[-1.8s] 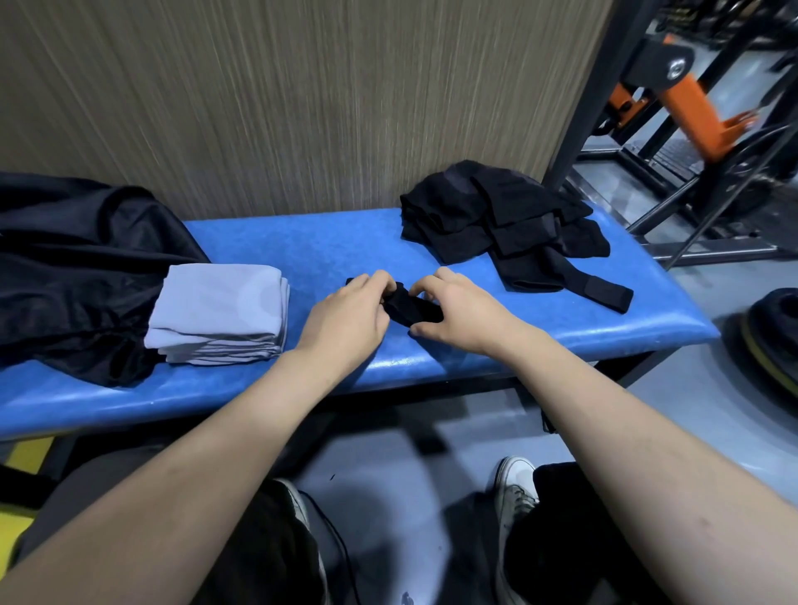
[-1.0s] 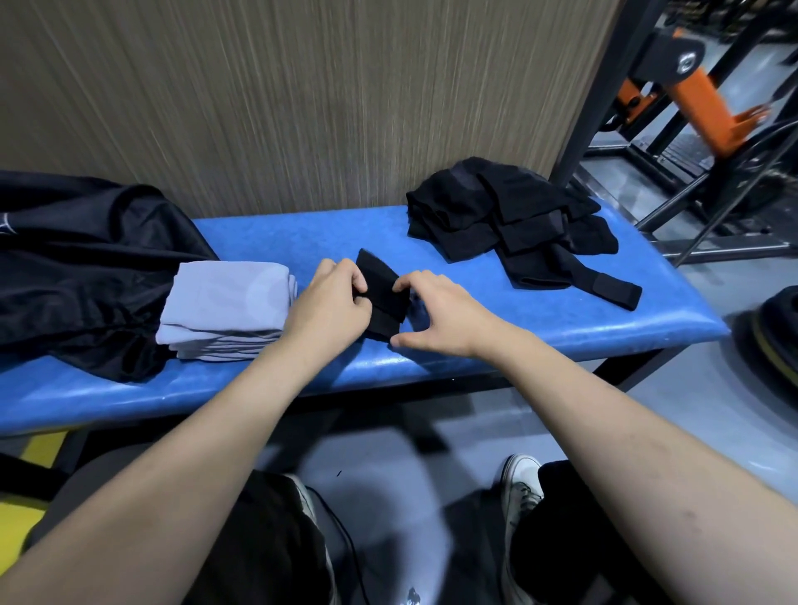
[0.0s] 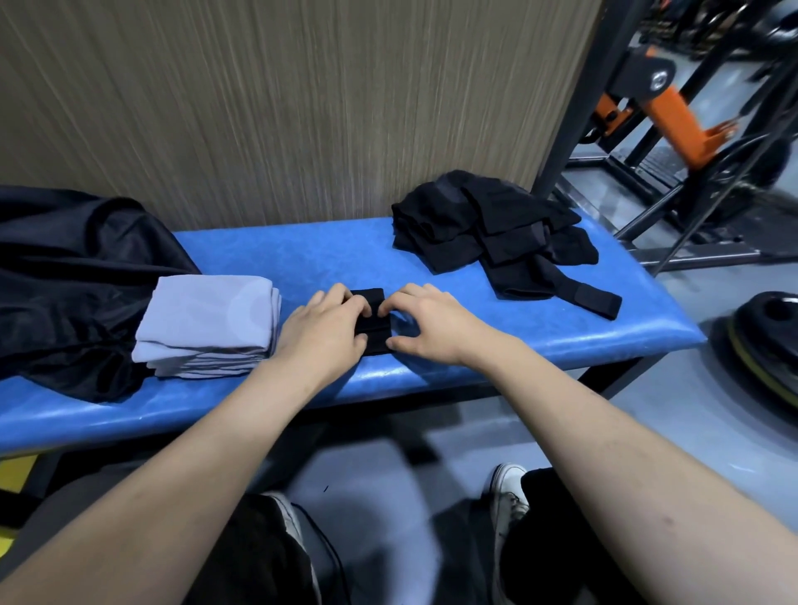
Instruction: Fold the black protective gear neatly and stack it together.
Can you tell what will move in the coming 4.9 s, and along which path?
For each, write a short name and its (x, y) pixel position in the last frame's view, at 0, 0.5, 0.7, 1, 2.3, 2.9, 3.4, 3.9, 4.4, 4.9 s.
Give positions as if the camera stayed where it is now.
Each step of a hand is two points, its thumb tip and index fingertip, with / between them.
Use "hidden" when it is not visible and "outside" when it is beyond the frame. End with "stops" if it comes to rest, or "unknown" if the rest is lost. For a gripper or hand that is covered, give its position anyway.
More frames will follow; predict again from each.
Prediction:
black wrist wrap: (529, 277) (529, 277) (529, 277) (529, 277) (450, 324) (447, 324) (453, 321) (436, 304) (465, 319) (464, 321)
left hand: (366, 326)/(368, 303) (442, 306)/(443, 289) (493, 306)/(494, 278) (522, 305)/(524, 276) (440, 345)/(432, 342) (430, 315)/(421, 281) (442, 316)/(449, 279) (428, 310)/(436, 254) (476, 352)/(461, 317) (457, 315)/(433, 284)
right hand: (386, 340)/(380, 313) (468, 328)/(467, 313) (522, 314)/(525, 299) (548, 312)/(551, 290) (481, 331)/(490, 317) (475, 338)/(470, 316) (470, 349)/(461, 315) (474, 342)/(462, 305) (485, 343)/(490, 310) (485, 331)/(478, 320)

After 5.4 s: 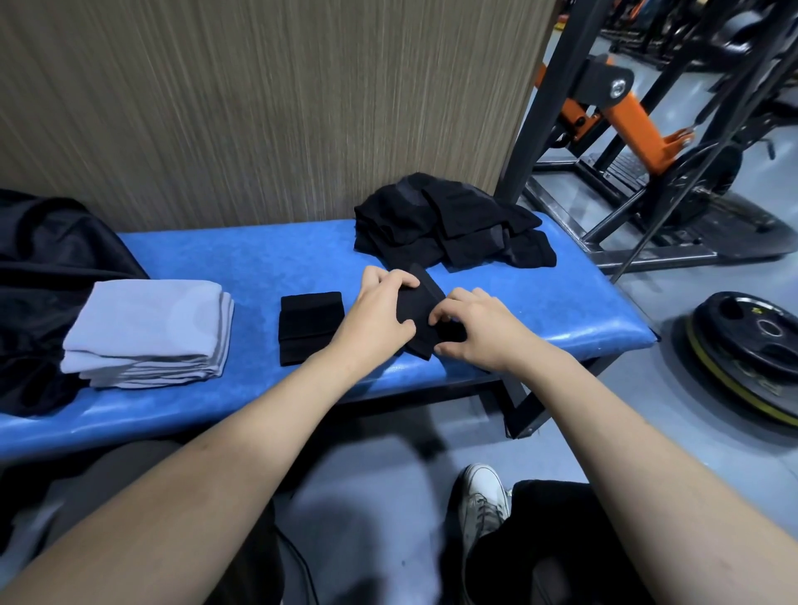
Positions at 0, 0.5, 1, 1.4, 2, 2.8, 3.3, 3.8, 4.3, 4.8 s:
black wrist wrap: (421, 311) (435, 313) (434, 326) (429, 326) (385, 303) (314, 318) (301, 317) (270, 316) (256, 326) (256, 326)
left hand: (408, 320)/(415, 283) (420, 330)/(441, 286) (420, 314)/(422, 301) (423, 313)/(419, 290) (369, 300)/(373, 270) (289, 330)/(298, 294) (290, 328)/(293, 308) (260, 338)/(269, 300) (316, 300)/(315, 284) (390, 299)/(392, 291)
right hand: (433, 348)/(429, 321) (439, 345)/(446, 314) (462, 325)/(462, 287) (442, 350)/(441, 307) (401, 323)/(405, 286) (328, 331)/(324, 305) (308, 334)/(298, 311) (294, 330)/(269, 306) (347, 320)/(336, 303) (448, 313)/(443, 304)

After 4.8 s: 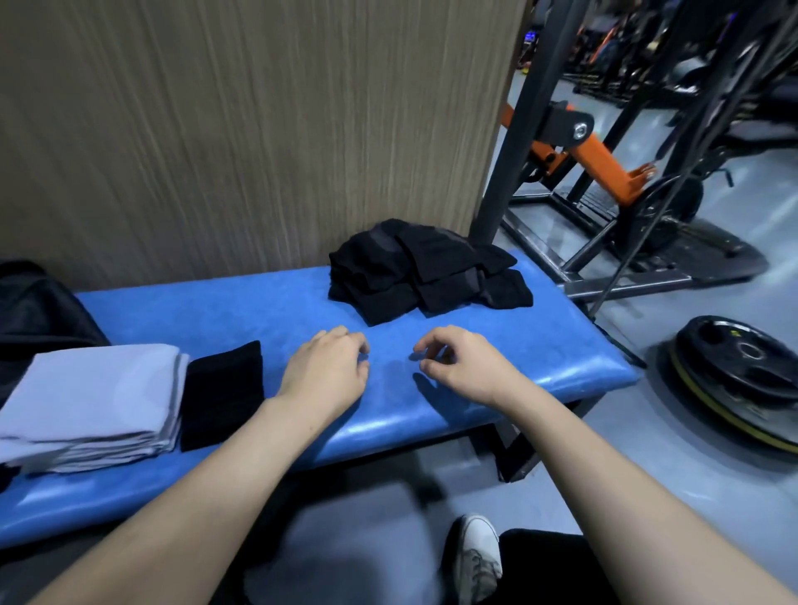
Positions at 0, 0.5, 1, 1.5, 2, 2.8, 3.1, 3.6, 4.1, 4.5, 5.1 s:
black wrist wrap: hidden hidden hidden hidden hidden (396, 301) (411, 309) (405, 341) (386, 334) (367, 340) (388, 373)
pile of black protective gear: (421, 269) (421, 269) (431, 271) (444, 276) (447, 274) (457, 272) (464, 276) (478, 295) (472, 287) (464, 287) (459, 287)
left hand: (364, 352)/(367, 342) (377, 329)/(370, 312) (423, 321)/(436, 301) (478, 324)/(499, 325) (362, 307)/(350, 292) (364, 304)/(374, 265) (400, 314)/(397, 286) (412, 340)/(402, 283) (353, 344)/(382, 323) (307, 351)/(341, 359) (362, 366)/(364, 366)
right hand: (424, 363)/(419, 353) (431, 361)/(425, 342) (402, 353)/(398, 333) (411, 359)/(406, 325) (405, 346)/(401, 318) (424, 310)/(417, 298) (437, 320)/(428, 307) (425, 334)/(420, 331) (422, 352)/(419, 306) (405, 352)/(402, 320) (404, 414)/(418, 388)

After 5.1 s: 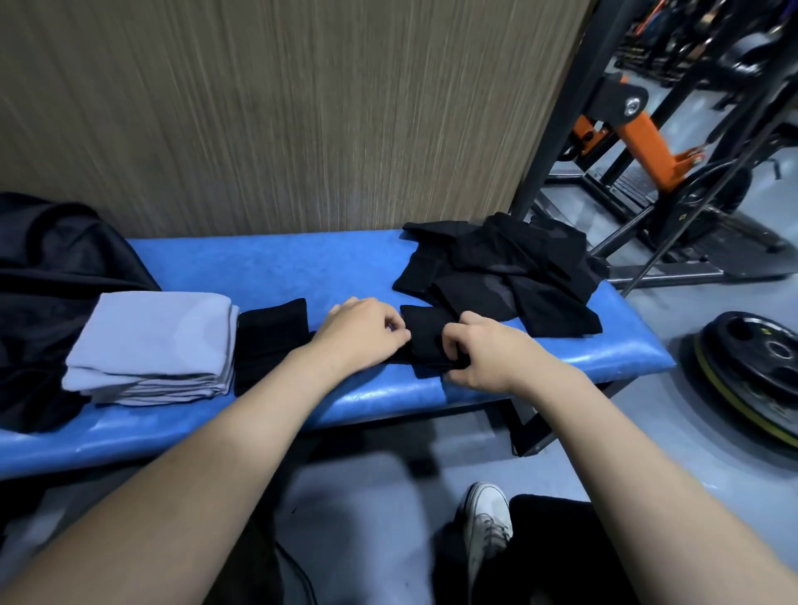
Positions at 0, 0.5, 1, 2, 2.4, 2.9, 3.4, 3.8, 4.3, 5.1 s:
black wrist wrap: (430, 339) (442, 345) (432, 343) (381, 319) (372, 330) (372, 324) (419, 349) (415, 346) (350, 313) (280, 338)
left hand: (406, 331)/(406, 332) (407, 355)/(397, 322) (432, 332)/(412, 332) (372, 303)/(368, 299) (356, 316)/(348, 305) (367, 326)/(365, 270) (409, 337)/(396, 324) (410, 332)/(398, 300) (329, 300)/(333, 272) (254, 337)/(260, 303)
right hand: (444, 380)/(459, 357) (442, 364)/(454, 314) (434, 358)/(445, 318) (411, 357)/(416, 282) (423, 370)/(417, 316) (422, 367)/(424, 330) (449, 354)/(444, 299) (425, 372)/(421, 325) (375, 315)/(366, 290) (285, 338)/(289, 310)

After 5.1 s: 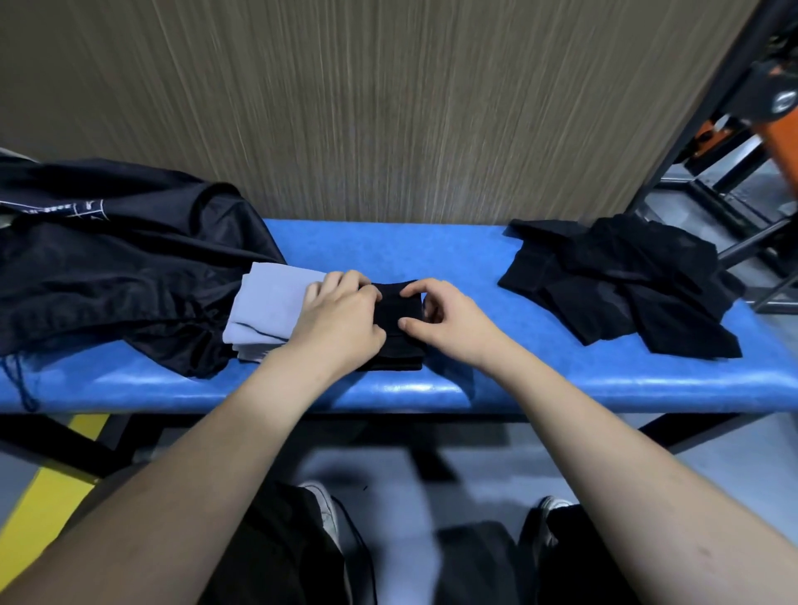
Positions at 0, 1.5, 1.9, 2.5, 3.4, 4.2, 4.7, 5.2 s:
black knee sleeve with gray ring: (595, 308) (609, 304) (628, 307) (602, 310) (537, 330) (547, 334) (550, 344) (532, 344)
left hand: (374, 318)/(379, 287) (619, 329)/(599, 303) (634, 299)/(622, 290) (580, 302)/(596, 301) (495, 327)/(504, 307) (490, 314)/(492, 300) (491, 332)/(500, 313) (499, 340)/(501, 309)
right hand: (401, 322)/(404, 296) (620, 335)/(620, 307) (622, 337)/(623, 299) (610, 339)/(622, 288) (630, 337)/(610, 289) (679, 354)/(637, 320) (681, 355)/(640, 332) (592, 333)/(576, 313)

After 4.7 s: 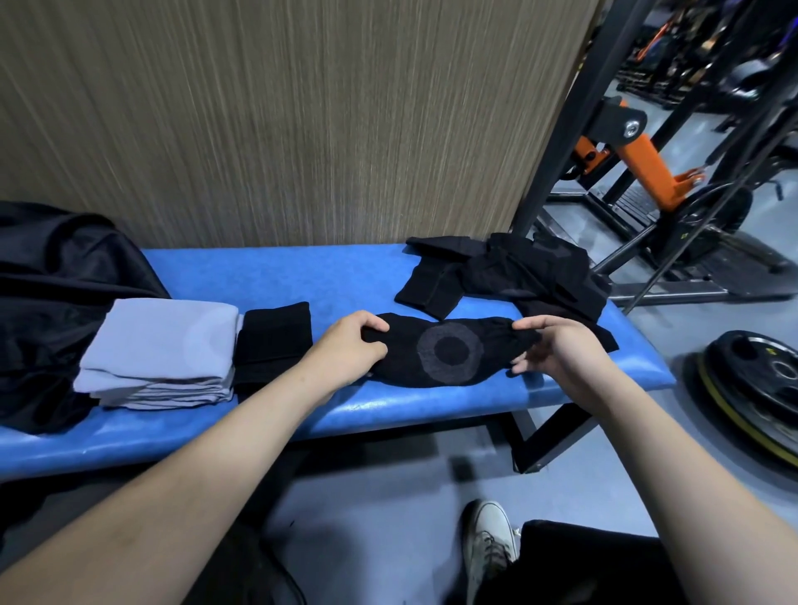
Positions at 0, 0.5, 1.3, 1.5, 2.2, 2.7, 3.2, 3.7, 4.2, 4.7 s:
black knee sleeve with gray ring: (449, 352) (432, 353) (411, 353) (415, 351) (390, 358) (389, 359) (356, 357) stops
black knee sleeve with gray ring: (583, 324) (583, 324) (583, 324) (583, 324) (583, 324) (583, 324) (583, 324) (539, 330) (527, 336) (510, 338)
left hand: (379, 347)/(388, 328) (388, 354)/(391, 324) (378, 342)/(382, 295) (372, 343)/(389, 327) (348, 359)/(354, 355) (364, 353)/(358, 346) (457, 326)/(459, 321) (520, 383)/(531, 329) (515, 368)/(523, 365) (472, 389)/(479, 393)
right hand: (549, 351)/(515, 333) (470, 339)/(452, 322) (415, 350)/(408, 307) (442, 360)/(436, 333) (416, 370)/(409, 341) (425, 365)/(418, 337) (539, 339)/(546, 316) (550, 353)/(547, 344) (525, 325)/(520, 306) (528, 321)/(535, 299)

